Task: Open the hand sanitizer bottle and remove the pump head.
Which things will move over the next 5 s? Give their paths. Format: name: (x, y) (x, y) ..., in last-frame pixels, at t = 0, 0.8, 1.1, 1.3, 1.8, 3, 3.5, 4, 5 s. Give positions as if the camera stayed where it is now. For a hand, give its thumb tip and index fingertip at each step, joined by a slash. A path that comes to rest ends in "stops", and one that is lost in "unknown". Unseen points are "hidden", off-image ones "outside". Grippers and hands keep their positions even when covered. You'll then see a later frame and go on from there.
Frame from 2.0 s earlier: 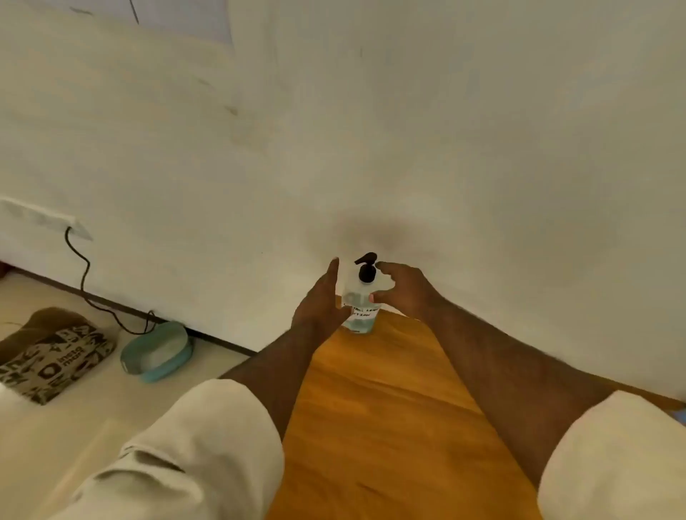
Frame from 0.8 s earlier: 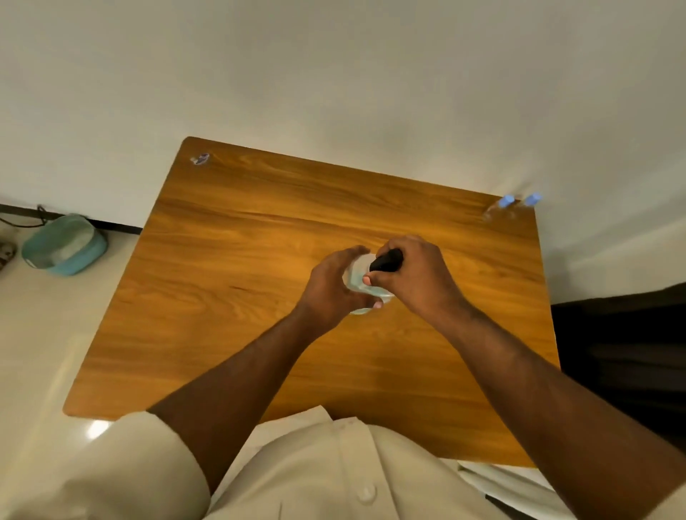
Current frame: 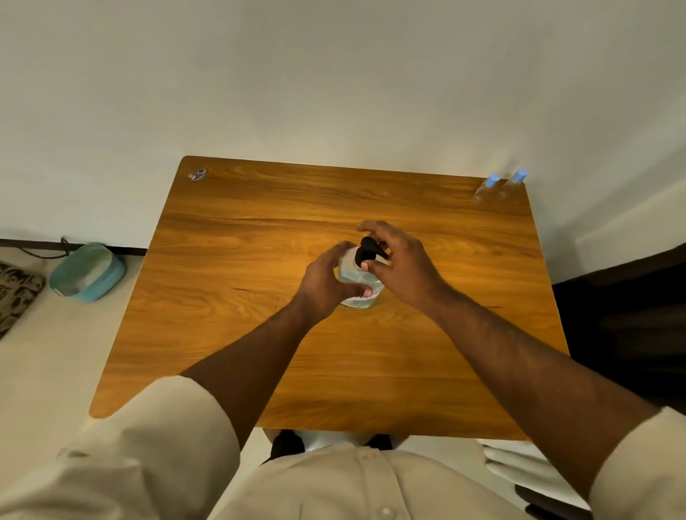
black pump head with white tube: (368, 254) (363, 251) (367, 254) (365, 252) (366, 249) (401, 199) (403, 201) (405, 184) (413, 170)
left hand: (369, 295)/(357, 249) (371, 292)/(351, 245) (375, 292)/(357, 244) (375, 292)/(354, 243) (376, 289)/(355, 241) (374, 291)/(355, 243) (371, 292)/(354, 245) (373, 292)/(353, 244) (373, 294)/(347, 239)
right hand: (363, 264)/(359, 222) (364, 270)/(374, 228) (360, 270)/(368, 222) (352, 267)/(366, 221) (350, 271)/(371, 212) (375, 214)/(376, 185) (381, 198)/(379, 191) (393, 167)/(392, 165) (401, 133)/(399, 139)

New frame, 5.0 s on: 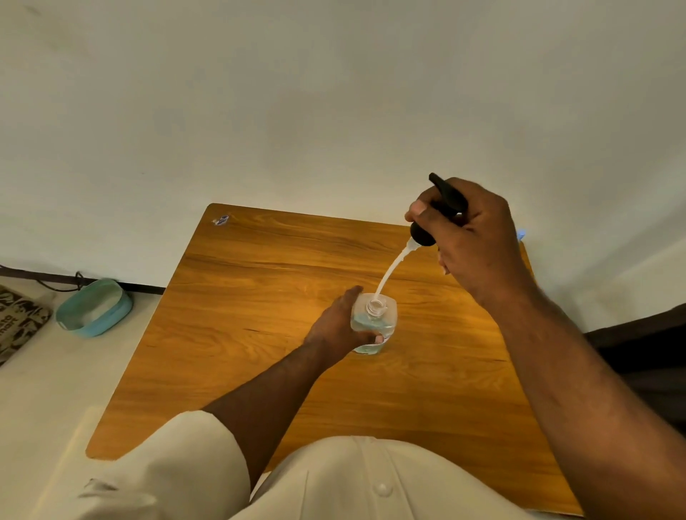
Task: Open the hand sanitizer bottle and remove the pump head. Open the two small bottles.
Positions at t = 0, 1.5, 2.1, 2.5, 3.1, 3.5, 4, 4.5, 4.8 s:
black pump head with white tube: (427, 228) (247, 317) stops
small clear bottle: (483, 248) (483, 248) (483, 248) (483, 248) (483, 268) (483, 285) (490, 319) (477, 310) (485, 308)
small blue cap: (493, 238) (493, 238) (493, 238) (493, 238) (487, 245) (505, 272) (509, 279) (515, 290) (520, 289)
left hand: (384, 341)/(360, 286) (223, 333)/(216, 297) (458, 245)/(444, 204) (489, 281)/(474, 247) (470, 279)/(450, 255) (506, 290)/(499, 265) (518, 331)/(516, 316) (502, 323)/(500, 309) (510, 322)/(511, 308)
right hand: (418, 199)/(416, 204) (258, 304)/(232, 281) (507, 246)/(488, 225) (537, 266)/(519, 246) (489, 246)/(485, 241) (501, 270)/(501, 268) (511, 279)/(533, 307) (505, 307)/(495, 268) (512, 303)/(503, 274)

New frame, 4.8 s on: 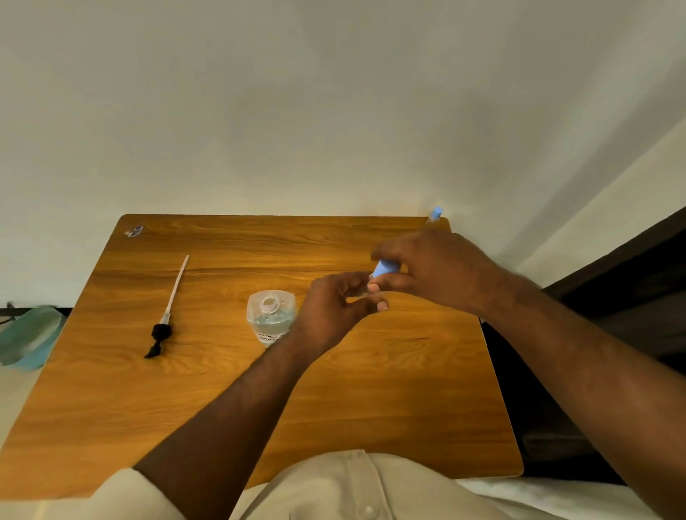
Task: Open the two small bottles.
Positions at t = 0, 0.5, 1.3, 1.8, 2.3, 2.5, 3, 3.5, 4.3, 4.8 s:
small clear bottle: (367, 291) (371, 290) (359, 306) stops
small blue cap: (385, 268) (403, 283) (382, 310) stops
small clear bottle: (430, 223) (430, 223) (430, 223) (430, 223) (430, 223) (430, 223) (430, 223) (432, 226) (385, 310) (363, 327)
small blue cap: (436, 213) (436, 213) (436, 213) (436, 213) (436, 213) (436, 213) (436, 213) (436, 218) (400, 295) (375, 317)
left hand: (385, 302)/(384, 288) (383, 304)/(373, 281) (362, 314)/(360, 300) (360, 330)/(346, 298) (361, 335)/(343, 300) (376, 308)/(363, 274) (423, 242)/(411, 215) (419, 244)/(409, 222) (404, 313)/(395, 293) (373, 333)/(363, 306)
right hand: (371, 283)/(370, 256) (400, 292)/(394, 271) (381, 315)/(375, 302) (388, 325)/(383, 297) (386, 333)/(384, 301) (403, 315)/(404, 285) (448, 232)/(448, 210) (437, 219)/(433, 212) (388, 302)/(390, 289) (368, 349)/(343, 305)

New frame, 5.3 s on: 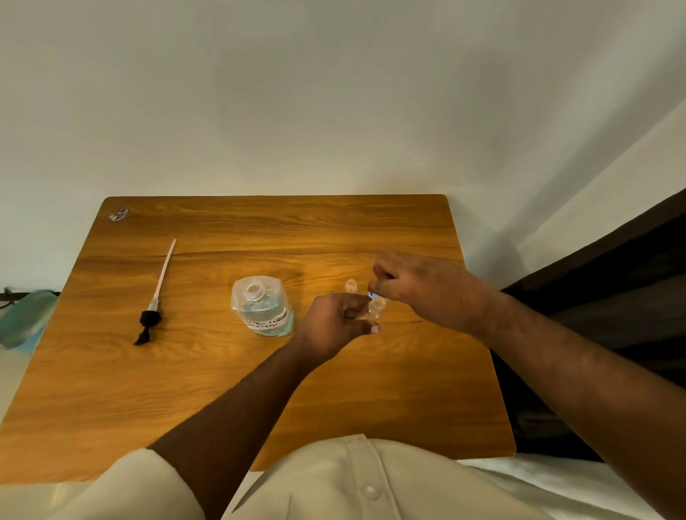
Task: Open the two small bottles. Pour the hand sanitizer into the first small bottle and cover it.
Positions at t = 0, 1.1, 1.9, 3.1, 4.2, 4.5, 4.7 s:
large clear sanitizer bottle: (263, 306) (263, 306) (274, 302) (273, 200) (282, 161) stops
small clear bottle: (373, 309) (349, 321) (201, 309) (190, 274) (192, 252) stops
small blue cap: (373, 294) (378, 315) (336, 332) stops
left hand: (380, 330)/(378, 314) (354, 328)/(353, 309) (213, 325)/(212, 294) (210, 288)/(186, 226) (213, 269)/(183, 205) stops
right hand: (403, 296)/(378, 290) (376, 330)/(375, 306) (236, 332)/(275, 264) (251, 242)/(214, 180) (265, 214)/(211, 154) stops

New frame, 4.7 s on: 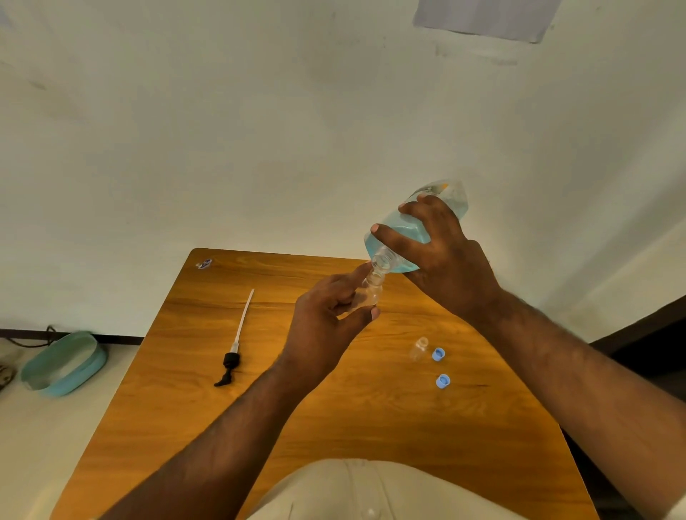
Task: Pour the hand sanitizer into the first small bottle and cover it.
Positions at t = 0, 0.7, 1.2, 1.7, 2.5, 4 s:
large clear sanitizer bottle: (414, 227) (415, 224) (416, 221) (416, 219) (419, 220) (427, 219)
right hand: (399, 268)/(382, 222) (404, 261)/(383, 221) (406, 261)/(384, 219) (405, 260)/(383, 219) (407, 258)/(386, 219) (418, 255)/(393, 219)

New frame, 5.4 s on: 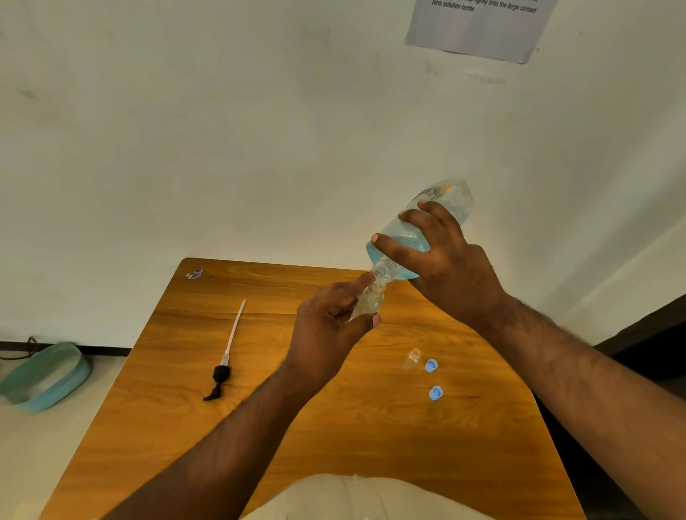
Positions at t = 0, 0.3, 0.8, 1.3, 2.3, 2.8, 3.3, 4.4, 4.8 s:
large clear sanitizer bottle: (417, 232) (416, 231) (413, 235) (375, 304) (345, 357) stops
small clear bottle: (368, 302) (368, 303) (367, 302) (338, 315) (385, 361) (420, 368) (430, 356) (430, 352) (478, 366)
small blue cap: (435, 392) (435, 392) (435, 392) (435, 392) (434, 389) (436, 398) (466, 337) (453, 340) hidden
left hand: (377, 315)/(367, 267) (376, 316)/(366, 267) (376, 314)/(366, 266) (350, 333)/(336, 289) (391, 376)/(385, 352) (431, 380)/(417, 357) (439, 372)/(429, 337) (443, 370)/(425, 313) (488, 379)/(489, 374)
right hand: (408, 266)/(384, 232) (408, 267)/(383, 232) (401, 270)/(382, 231) (360, 329)/(367, 278) (415, 389)/(414, 371) (434, 404)/(420, 395) (459, 350)/(442, 328) (439, 349)/(425, 335) (469, 348)/(486, 334)

